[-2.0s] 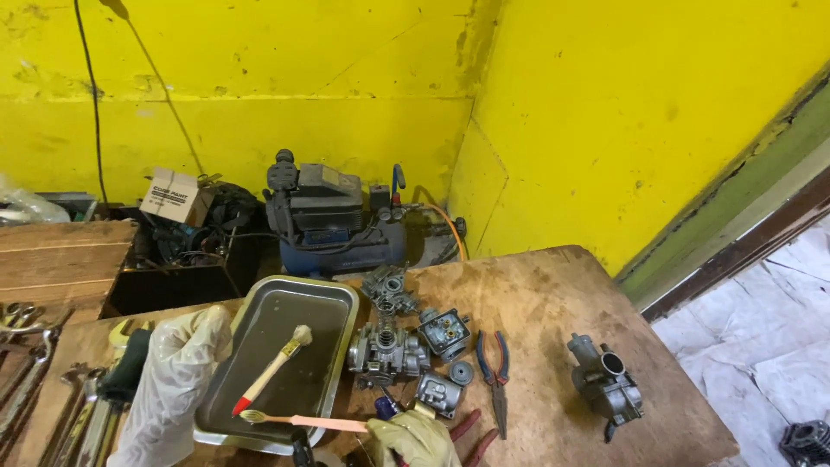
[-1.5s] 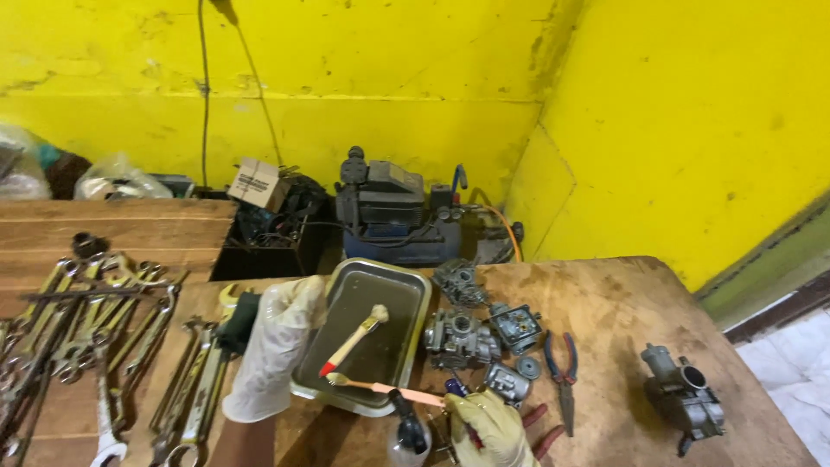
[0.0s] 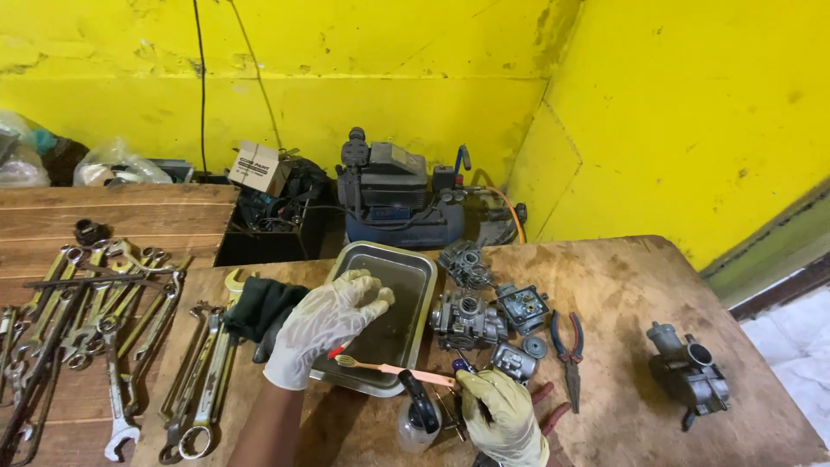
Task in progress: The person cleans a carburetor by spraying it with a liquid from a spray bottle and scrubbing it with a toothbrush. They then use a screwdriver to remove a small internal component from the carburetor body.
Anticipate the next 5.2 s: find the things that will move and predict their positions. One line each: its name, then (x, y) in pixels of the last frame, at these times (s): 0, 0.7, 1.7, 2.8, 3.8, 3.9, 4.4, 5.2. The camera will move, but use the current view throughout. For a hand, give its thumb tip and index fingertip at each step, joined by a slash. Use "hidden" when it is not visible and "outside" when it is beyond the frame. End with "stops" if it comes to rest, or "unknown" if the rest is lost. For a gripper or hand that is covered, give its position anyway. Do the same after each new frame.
wooden paintbrush with red tip: (358, 326) (368, 315) (361, 292) hidden hidden hidden hidden hidden
left hand: (376, 305)/(384, 297) (356, 327)/(388, 304) (353, 295)/(361, 272) (354, 296)/(370, 274) (372, 302)/(372, 271) (373, 301)/(372, 270) (377, 302)/(374, 273) (385, 314)/(381, 282)
right hand: (467, 386)/(462, 370) (465, 388)/(461, 374) (465, 386)/(458, 371) (491, 370)/(484, 360) (472, 292)/(479, 280) (479, 292)/(486, 276) (482, 389)/(486, 370) (525, 368)/(543, 344)

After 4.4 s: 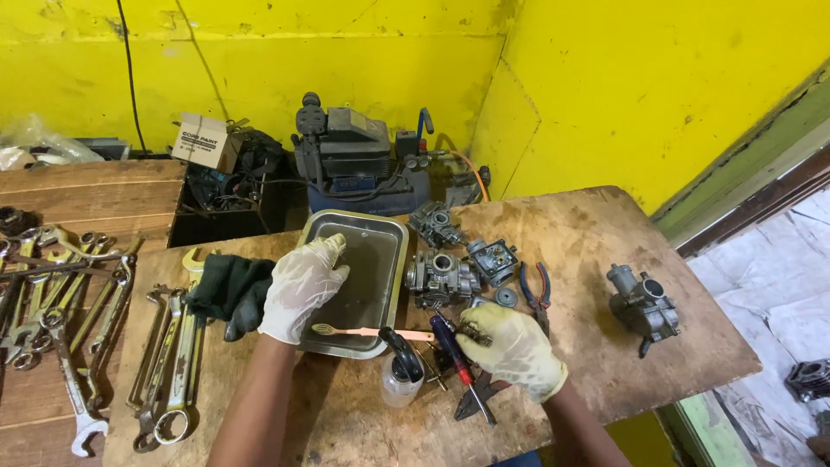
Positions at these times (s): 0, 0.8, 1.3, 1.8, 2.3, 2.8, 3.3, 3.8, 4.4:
left hand: (350, 266)/(344, 238) (359, 277)/(353, 246) (351, 265)/(345, 239) (331, 255)/(333, 233) (334, 255)/(334, 234) (335, 253)/(334, 233) (343, 258)/(339, 236) stops
right hand: (460, 338)/(463, 321) (500, 314)/(515, 290) (501, 313)/(512, 305) (501, 315)/(505, 288) (480, 294)/(517, 239) (490, 329)/(491, 303) (491, 337)/(478, 297) (500, 339)/(488, 299) (481, 276)/(494, 240)

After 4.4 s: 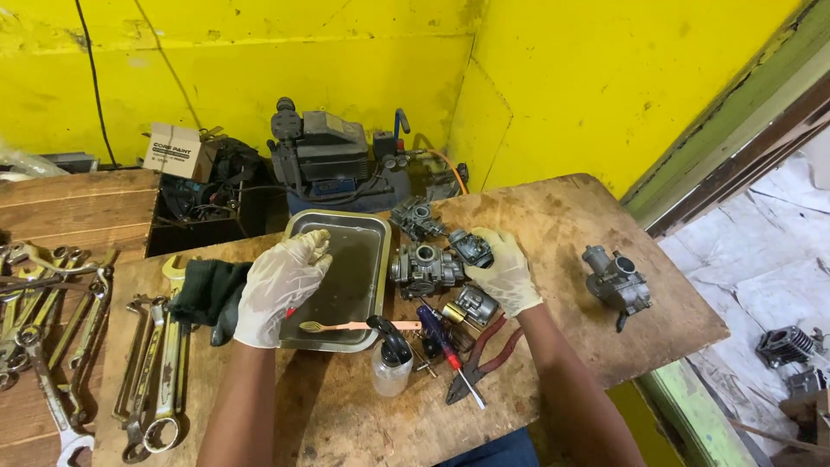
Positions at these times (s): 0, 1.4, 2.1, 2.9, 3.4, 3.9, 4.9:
open grey carburetor body: (471, 248) (347, 226) (303, 227) (254, 217) (256, 219) (265, 219) (270, 219)
clear spray bottle with black trigger: (392, 361) (392, 361) (392, 361) (369, 374) (324, 376) stops
left hand: (330, 254)/(327, 234) (289, 206)/(322, 213) (273, 199)/(301, 197) (220, 200)/(252, 189) (221, 202)/(252, 190) (231, 196)/(259, 198) (239, 193)/(266, 197)
right hand: (463, 266)/(473, 230) (336, 248)/(354, 194) (323, 256)/(327, 188) (361, 386)/(359, 357) (395, 374)/(390, 335) (471, 328)/(462, 285) (470, 316)/(466, 288)

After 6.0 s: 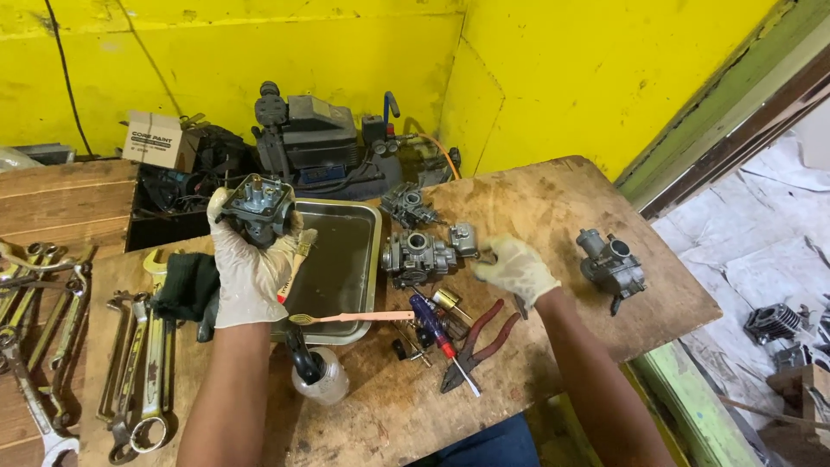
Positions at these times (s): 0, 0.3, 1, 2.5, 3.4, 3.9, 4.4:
open grey carburetor body: (258, 210) (265, 210) (270, 210) stops
brass throttle slide: (446, 298) (446, 298) (467, 284) (479, 278) stops
left hand: (221, 185)/(252, 189) (232, 186)/(260, 189) (240, 185)/(263, 190) stops
right hand: (471, 266)/(472, 252) (476, 287)/(479, 274) (482, 285)/(484, 282) (443, 321)/(445, 308) (441, 311)/(437, 305) (443, 321)/(439, 307) (435, 319)/(430, 311)

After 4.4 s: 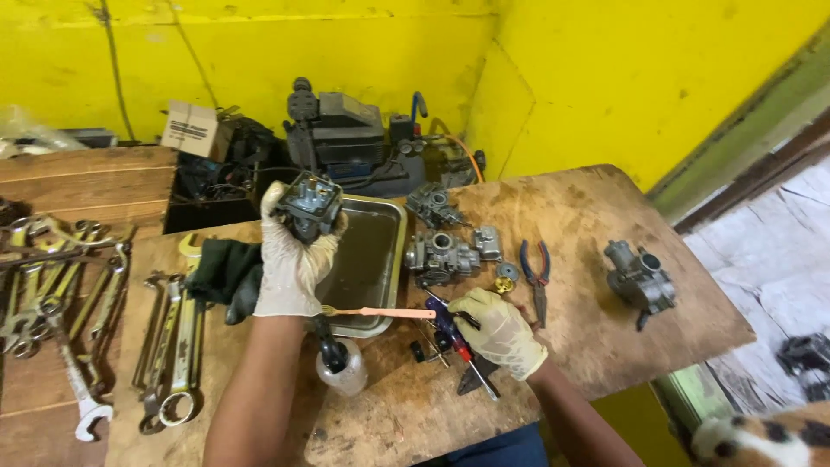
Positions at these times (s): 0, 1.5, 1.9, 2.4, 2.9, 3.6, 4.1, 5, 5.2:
right hand: (455, 321)/(451, 312) (465, 309)/(462, 287) (469, 298)/(476, 274) (466, 307)/(468, 292) (471, 316)/(472, 296) (458, 318)/(457, 300) (474, 306)/(476, 286) stops

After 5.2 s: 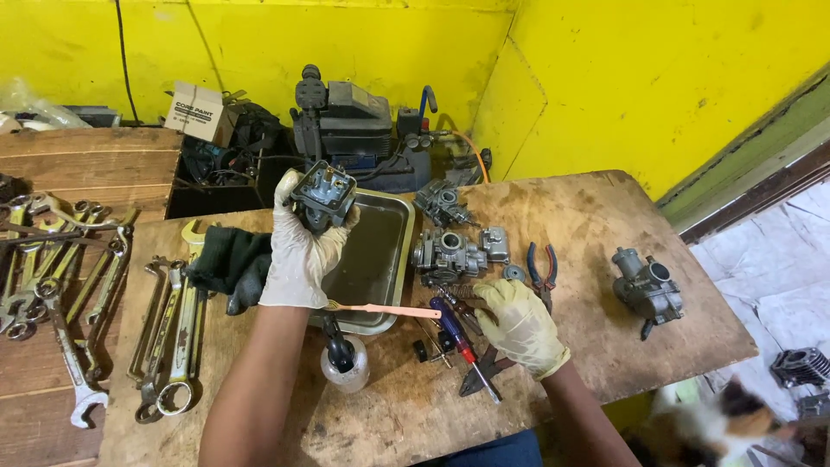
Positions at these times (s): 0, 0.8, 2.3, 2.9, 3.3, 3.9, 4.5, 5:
open grey carburetor body: (323, 196) (325, 197) (329, 198) (329, 200) (329, 200) (330, 199) (335, 199) (340, 203)
left hand: (295, 168)/(315, 173) (298, 169)/(318, 174) (300, 170)/(320, 177) (300, 171)/(320, 178) (301, 172)/(320, 179) (302, 171)/(323, 180) (306, 172)/(327, 180) (315, 175)/(333, 184)
right hand: (478, 313)/(479, 294) (478, 313)/(479, 291) (477, 310)/(486, 295) (467, 292)/(469, 275) (450, 277)/(441, 256) (455, 281)/(441, 269) (475, 292)/(475, 268) (451, 283)/(460, 234)

